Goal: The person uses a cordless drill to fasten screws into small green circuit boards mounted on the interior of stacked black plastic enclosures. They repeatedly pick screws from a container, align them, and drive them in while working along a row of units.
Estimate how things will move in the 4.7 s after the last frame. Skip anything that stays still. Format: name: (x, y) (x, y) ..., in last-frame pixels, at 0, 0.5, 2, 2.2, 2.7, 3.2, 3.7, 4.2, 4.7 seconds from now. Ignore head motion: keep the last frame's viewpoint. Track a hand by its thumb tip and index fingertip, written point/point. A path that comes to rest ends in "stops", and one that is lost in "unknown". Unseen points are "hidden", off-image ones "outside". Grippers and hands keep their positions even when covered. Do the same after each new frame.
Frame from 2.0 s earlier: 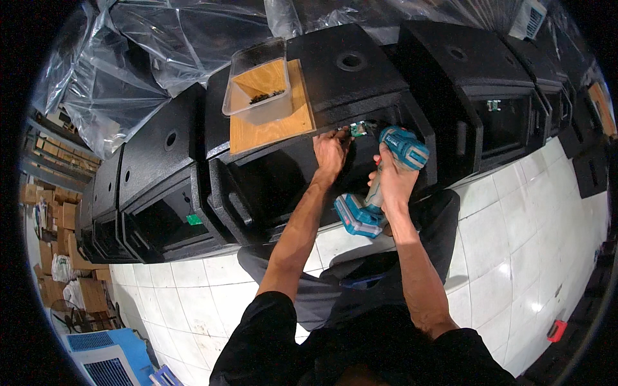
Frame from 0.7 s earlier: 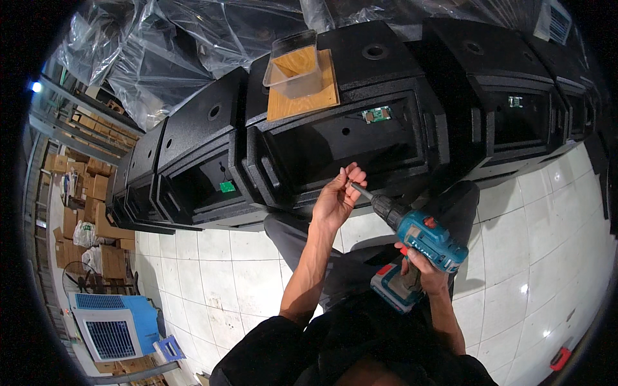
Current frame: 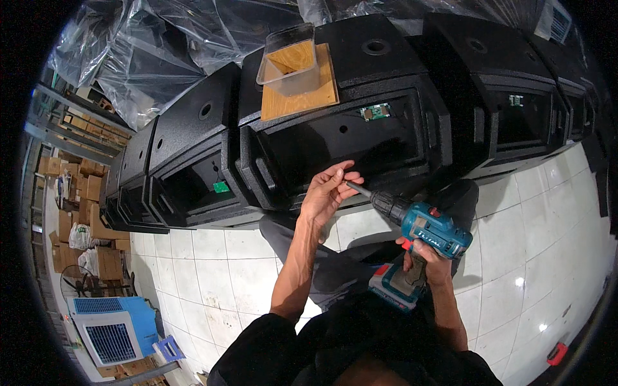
teal cordless drill: (425, 241) (398, 201) (385, 165) (405, 169) (401, 156) (401, 153) (398, 149) (386, 156) (399, 196)
small black screw: (344, 180) (365, 123) hidden hidden hidden hidden hidden hidden hidden
left hand: (339, 169)/(351, 164) (361, 120)/(372, 125) (361, 127)/(358, 128) (390, 186)/(389, 133) (400, 185)/(408, 145) (397, 178)/(404, 138) (393, 170)/(401, 134) (349, 137)/(341, 108) (278, 54)/(273, 50)
right hand: (411, 243)/(410, 227) (393, 190)/(393, 181) (369, 154)/(387, 146) (386, 169)/(395, 158) (392, 175)/(405, 162) (390, 168)/(403, 156) (388, 165)/(401, 152) (375, 139)/(378, 138) (387, 183)/(391, 173)

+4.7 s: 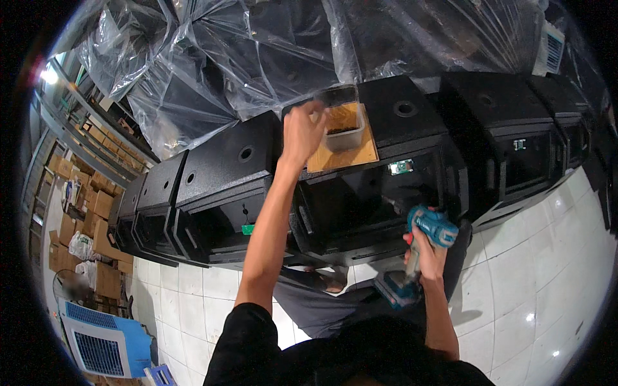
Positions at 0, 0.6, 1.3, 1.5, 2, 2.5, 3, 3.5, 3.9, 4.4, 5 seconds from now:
teal cordless drill: (425, 239) (416, 291) (355, 331) (340, 334) (316, 331) (311, 330) stops
clear plastic screw container: (342, 122) (341, 122) (218, 157) (205, 163) (204, 168) (214, 161) (215, 161) (196, 173) stops
square wooden board: (342, 145) (342, 146) (226, 173) (212, 175) (209, 179) (220, 175) (217, 177) (202, 186) stops
left hand: (326, 112)/(320, 107) (336, 116)/(328, 107) (215, 150)/(210, 145) (201, 156)/(199, 152) (206, 152)/(207, 149) (217, 160)/(220, 150) (219, 155)/(224, 147) (187, 151)/(188, 152) (169, 226)/(175, 226) (218, 311)/(219, 313) (224, 285)/(227, 287)
right hand: (416, 228)/(418, 220) (406, 291)/(418, 272) (350, 326)/(355, 318) (331, 330)/(336, 321) (314, 328)/(315, 325) (308, 325)/(314, 322) (306, 325)/(309, 324) (305, 321)/(308, 318) (306, 320)/(308, 316) (308, 319)/(307, 318) (315, 321)/(308, 322)

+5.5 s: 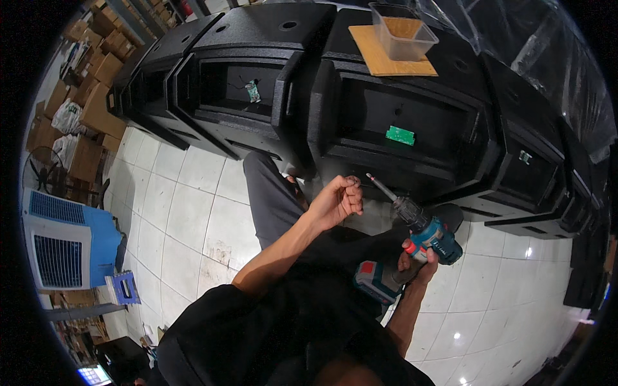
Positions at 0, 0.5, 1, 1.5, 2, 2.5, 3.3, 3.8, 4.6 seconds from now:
teal cordless drill: (423, 246) (408, 233) (404, 230) (408, 231) (412, 237) (439, 254) (432, 256) (434, 253) (449, 235)
small green circuit board: (401, 135) (401, 135) (401, 135) (401, 135) (401, 135) (404, 140) (384, 135) (377, 138) (420, 113)
small black screw: (368, 175) (350, 169) (349, 166) (349, 163) (358, 163) (421, 166) (416, 169) (420, 170) (447, 148)
left hand: (350, 181)/(352, 186) (348, 174)/(352, 177) (345, 168)/(354, 171) (337, 159)/(349, 160) (355, 157)/(363, 165) (412, 135)/(403, 127) (373, 123)/(369, 127) (374, 141)/(363, 132) (410, 120)/(412, 108)
right hand: (434, 250)/(409, 240) (417, 237)/(393, 234) (410, 233)/(396, 225) (412, 234)/(396, 226) (408, 238)/(402, 226) (444, 254)/(428, 243) (436, 254)/(424, 243) (440, 253)/(425, 243) (456, 232)/(441, 219)

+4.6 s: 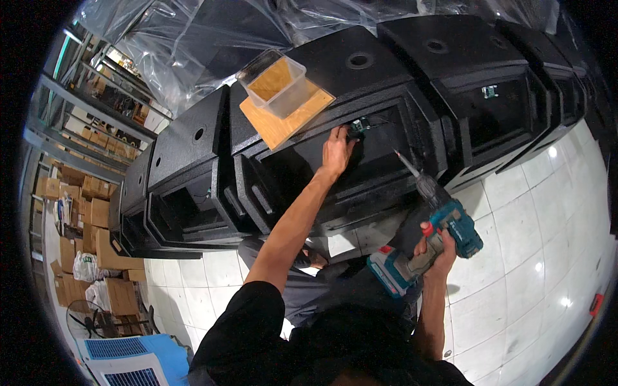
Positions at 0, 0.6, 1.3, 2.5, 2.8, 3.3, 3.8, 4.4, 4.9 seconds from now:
teal cordless drill: (442, 235) (404, 168) (402, 163) (401, 161) (402, 159) (401, 158) (400, 155) (399, 155) (419, 192)
small green circuit board: (358, 126) (361, 122) (369, 120) (372, 122) (371, 123) (370, 123) (370, 123) (364, 124) (364, 124)
left hand: (353, 140)/(347, 128) (353, 132)/(349, 122) (357, 132)/(354, 121) (362, 135)/(359, 123) (363, 136)/(359, 124) (364, 136)/(361, 123) (364, 134)/(361, 122) (365, 137)/(362, 124) (356, 163)/(349, 146)
right hand: (447, 229)/(427, 225) (400, 153)/(397, 153) (398, 147)/(395, 147) (395, 142)/(394, 146) (395, 140)/(392, 145) (394, 139)/(393, 145) (393, 135)/(392, 141) (391, 134)/(392, 139) (414, 178)/(414, 176)

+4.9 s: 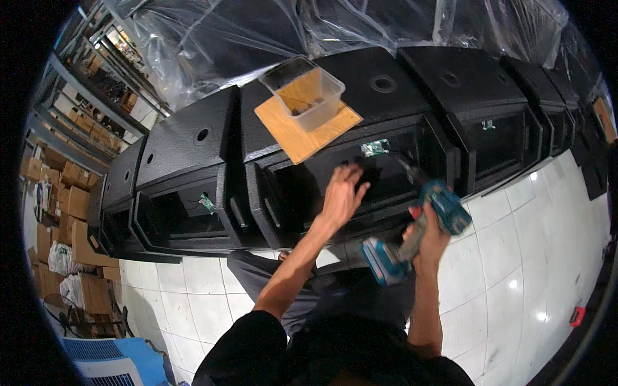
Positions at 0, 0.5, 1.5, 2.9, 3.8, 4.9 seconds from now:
teal cordless drill: (431, 217) (440, 255) (441, 263) (422, 274) (391, 211) (388, 199)
small black screw: hidden hidden hidden (333, 210) (370, 156) hidden
left hand: (369, 185)/(363, 168) (312, 102)/(315, 97) (322, 93)/(313, 87) (330, 211)/(332, 208) (363, 157)/(368, 157) (360, 170)/(356, 171)
right hand: (428, 204)/(426, 202) (438, 247)/(444, 233) (437, 255)/(452, 237) (416, 281)/(408, 267) (387, 198)/(384, 196) (377, 184)/(376, 185)

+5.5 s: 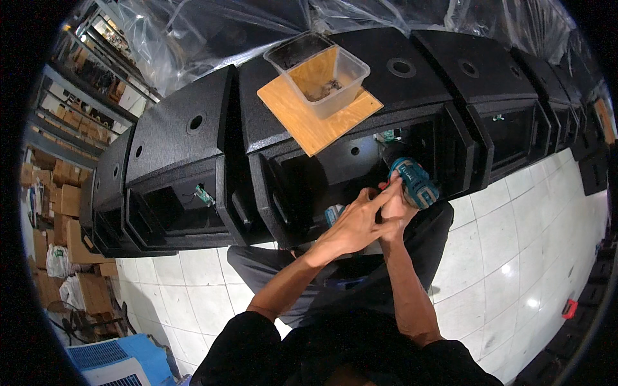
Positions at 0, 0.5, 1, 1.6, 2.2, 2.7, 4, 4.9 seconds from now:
teal cordless drill: (409, 185) (409, 181) (408, 177) (429, 224) (441, 265) (432, 256) (454, 228) (431, 173)
left hand: (401, 227)/(395, 180) (401, 219)/(393, 174) (399, 216)/(393, 170) (374, 192)/(370, 177) (382, 142)/(378, 124) (381, 153)/(379, 123) (374, 161)/(371, 127) (366, 170)/(368, 132)
right hand: (394, 178)/(400, 172) (395, 172)/(396, 169) (393, 169)/(393, 170) (418, 219)/(419, 208) (441, 263)/(433, 265) (435, 249)/(423, 259) (449, 220)/(445, 216) (428, 158)/(424, 161)

